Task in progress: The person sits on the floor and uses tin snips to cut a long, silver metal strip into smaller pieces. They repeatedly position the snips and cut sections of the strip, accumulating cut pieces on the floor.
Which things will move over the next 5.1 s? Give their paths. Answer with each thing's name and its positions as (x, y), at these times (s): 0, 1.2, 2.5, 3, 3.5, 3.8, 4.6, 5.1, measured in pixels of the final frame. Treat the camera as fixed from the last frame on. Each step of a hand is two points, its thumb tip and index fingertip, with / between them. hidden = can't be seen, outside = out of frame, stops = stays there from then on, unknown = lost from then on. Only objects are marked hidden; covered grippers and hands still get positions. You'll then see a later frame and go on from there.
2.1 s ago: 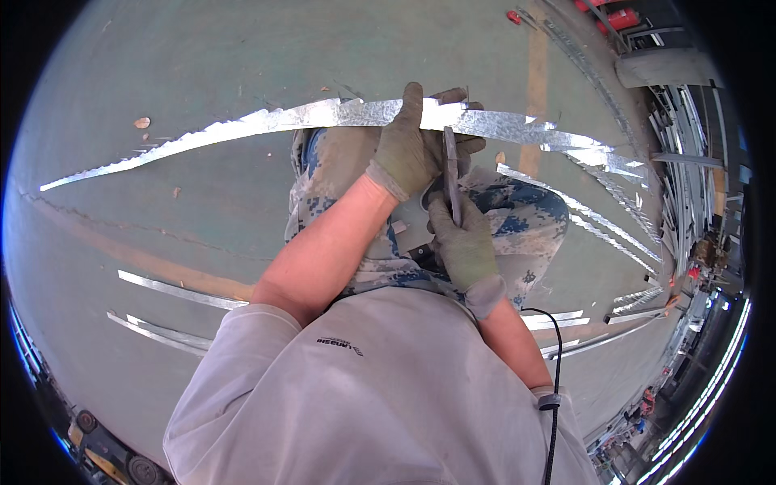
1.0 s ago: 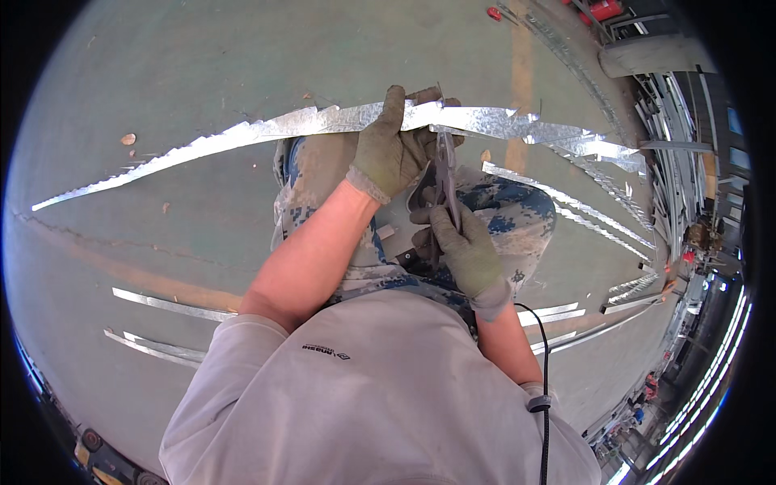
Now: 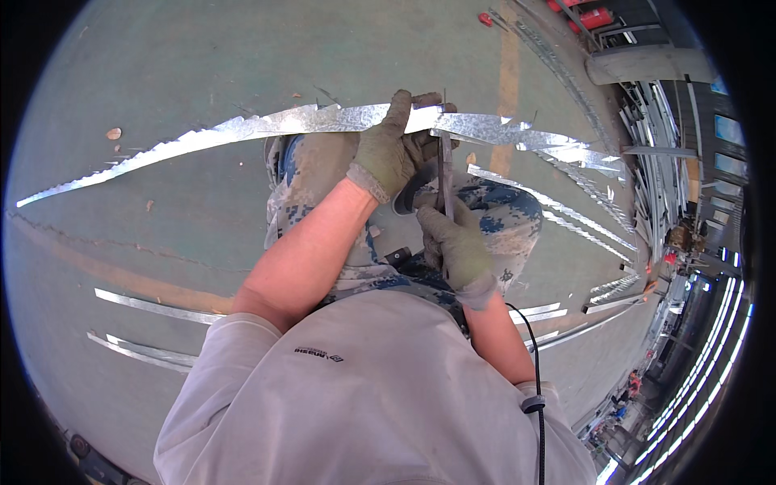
long notched silver metal strip: (358, 118) (372, 109) (494, 98) (486, 125) (456, 125) (458, 122) (464, 126) (444, 121)
metal snips (pliers): (445, 177) (460, 155) (592, 168) (563, 190) (521, 206) (552, 210) (569, 175) (608, 190)
left hand: (397, 92)/(434, 101) (426, 93)/(445, 103) (388, 79)/(425, 69) (425, 101)/(442, 100) (414, 104)/(424, 100) (409, 100)/(421, 96) (400, 97)/(412, 94) (400, 101)/(413, 96)
right hand: (422, 207)/(418, 203) (458, 191)/(471, 182) (573, 204)/(588, 192) (547, 213)/(554, 206) (509, 224)/(516, 215) (542, 223)/(532, 213) (569, 191)/(556, 188) (595, 195)/(576, 187)

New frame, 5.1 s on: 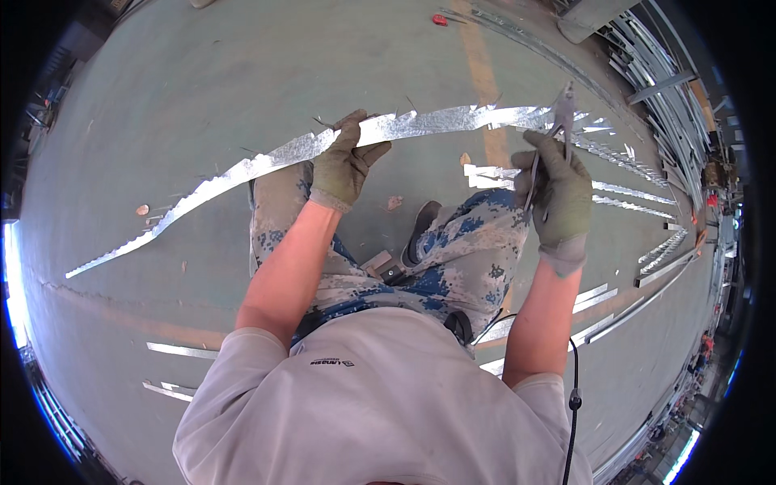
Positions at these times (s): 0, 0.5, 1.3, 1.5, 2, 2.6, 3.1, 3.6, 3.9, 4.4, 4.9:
metal snips (pliers): (563, 125) (594, 121) (421, 182) (425, 177) (423, 176) (420, 174) (419, 173) (429, 181) (430, 180) (432, 175) (433, 172)
left hand: (348, 123)/(361, 114) (345, 121)/(359, 115) (344, 121)/(363, 109) (354, 118)/(379, 106) (365, 118)/(389, 107) (364, 117)/(390, 110) (362, 117)/(385, 108) (364, 117)/(387, 106) (364, 116)/(389, 107) (365, 117)/(389, 108) (370, 119)/(391, 111)
right hand: (548, 135)/(530, 137) (574, 119)/(554, 116) (415, 207)/(410, 208) (418, 204)/(416, 202) (419, 202)/(422, 191) (409, 197)/(413, 216) (419, 206)/(399, 218) (425, 204)/(410, 204) (423, 201)/(414, 198) (420, 198)/(417, 194) (419, 205)/(412, 202)

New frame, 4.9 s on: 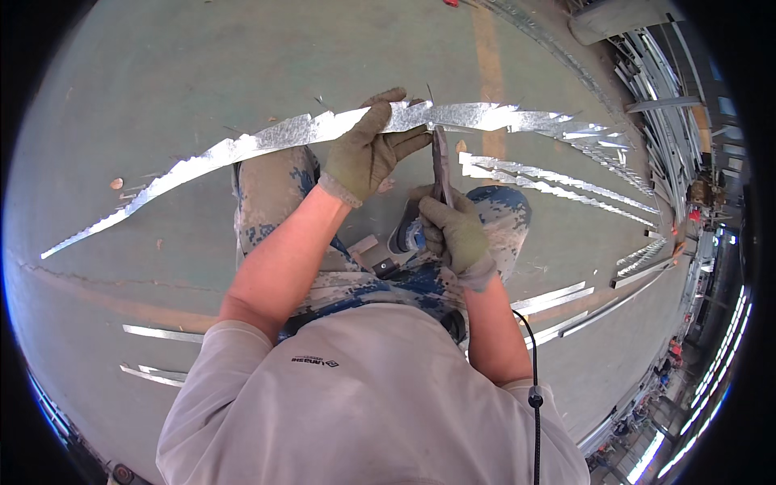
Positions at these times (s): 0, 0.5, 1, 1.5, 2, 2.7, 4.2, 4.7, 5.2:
long notched silver metal strip: (405, 115) (413, 120) (416, 122) (414, 109) (400, 110) (381, 109) (359, 118) stops
metal snips (pliers): (441, 169) (444, 162) (445, 156) (444, 141) (429, 148) (433, 150) (427, 174) (428, 166) (424, 166)
left hand: (379, 103)/(402, 95) (393, 107)/(410, 101) (402, 109)/(413, 103) (395, 101)/(407, 97) (386, 98)/(399, 91) (302, 103)/(325, 93) (380, 94)/(419, 99) (386, 93)/(420, 98) (388, 95)/(417, 95)
right hand: (424, 203)/(415, 198) (435, 189)/(443, 185) (441, 193)/(453, 184) (442, 177)/(452, 172) (417, 201)/(442, 176) (428, 186)/(447, 175) (418, 198)/(415, 196) (419, 187)/(418, 191) (412, 184)/(414, 196)

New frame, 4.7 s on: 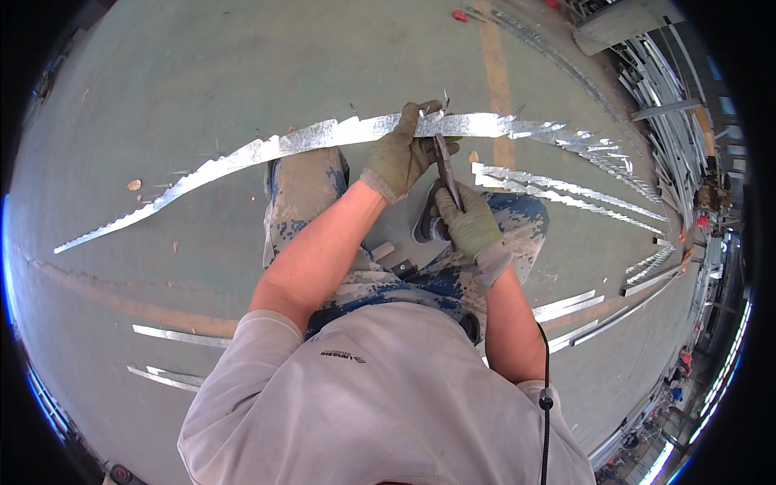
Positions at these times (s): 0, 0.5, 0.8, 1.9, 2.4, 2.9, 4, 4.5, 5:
left hand: (409, 104)/(439, 108) (411, 106)/(436, 106) (411, 107)/(436, 108) (411, 111)/(433, 108) (412, 111)/(434, 109) (413, 112)/(435, 112) (421, 115)/(433, 114) (420, 115)/(429, 111) (331, 118)/(348, 110)
right hand: (438, 191)/(437, 196) (433, 188)/(433, 200) (432, 190)/(431, 209) (444, 196)/(430, 194) (440, 190)/(432, 189) (437, 195)/(435, 194) (449, 191)/(462, 182) stops

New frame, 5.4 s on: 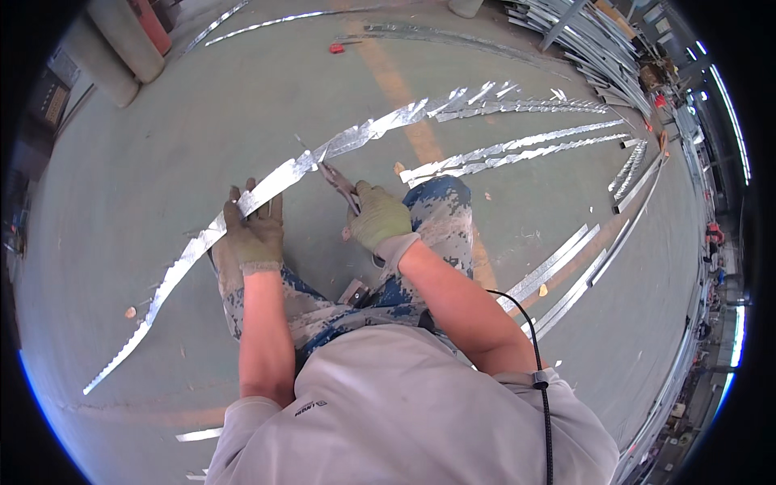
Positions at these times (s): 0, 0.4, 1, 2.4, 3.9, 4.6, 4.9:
long notched silver metal strip: (273, 184) (293, 154) (311, 169) (273, 197) (269, 197) (271, 197) (275, 198)
metal snips (pliers): (341, 187) (374, 157) (407, 164) (341, 207) (346, 209) (341, 205) (347, 202)
left hand: (225, 203)/(235, 188) (239, 179)/(251, 161) (271, 170)/(298, 160) (285, 167)/(308, 160) (282, 170)/(303, 160) (283, 170)/(303, 161) (291, 169)/(309, 160)
right hand: (354, 209)/(362, 194) (385, 182)/(393, 164) (408, 186)/(418, 174) (334, 221)/(346, 236) (340, 221)/(340, 231) (334, 221)/(336, 230) (339, 227)/(345, 231)

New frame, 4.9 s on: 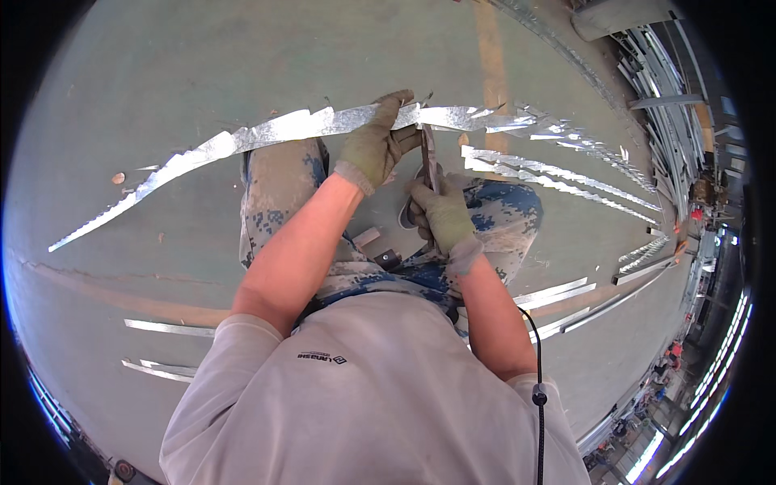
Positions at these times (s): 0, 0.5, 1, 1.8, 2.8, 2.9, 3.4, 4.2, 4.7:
long notched silver metal strip: (352, 119) (367, 102) (365, 107) (351, 110) (353, 113) (354, 113) (344, 117) (349, 116) (393, 103)
metal snips (pliers): (430, 161) (438, 136) (438, 145) (440, 167) (481, 129) (446, 138) (430, 164) (419, 184) (429, 180)
left hand: (388, 97)/(409, 97) (409, 93)/(419, 93) (406, 94)/(418, 93) (387, 94)/(404, 95) (391, 94)/(409, 94) (392, 96)/(412, 97) (394, 100)/(405, 96) (314, 104)/(343, 93) (350, 79)/(399, 82)
right hand: (411, 184)/(412, 190) (439, 174)/(448, 167) (438, 176)/(449, 167) (428, 185)/(420, 182) (455, 132)/(446, 131) (434, 144)/(423, 143) (423, 185)/(416, 175) (420, 209)/(409, 195) (429, 205)/(418, 186)

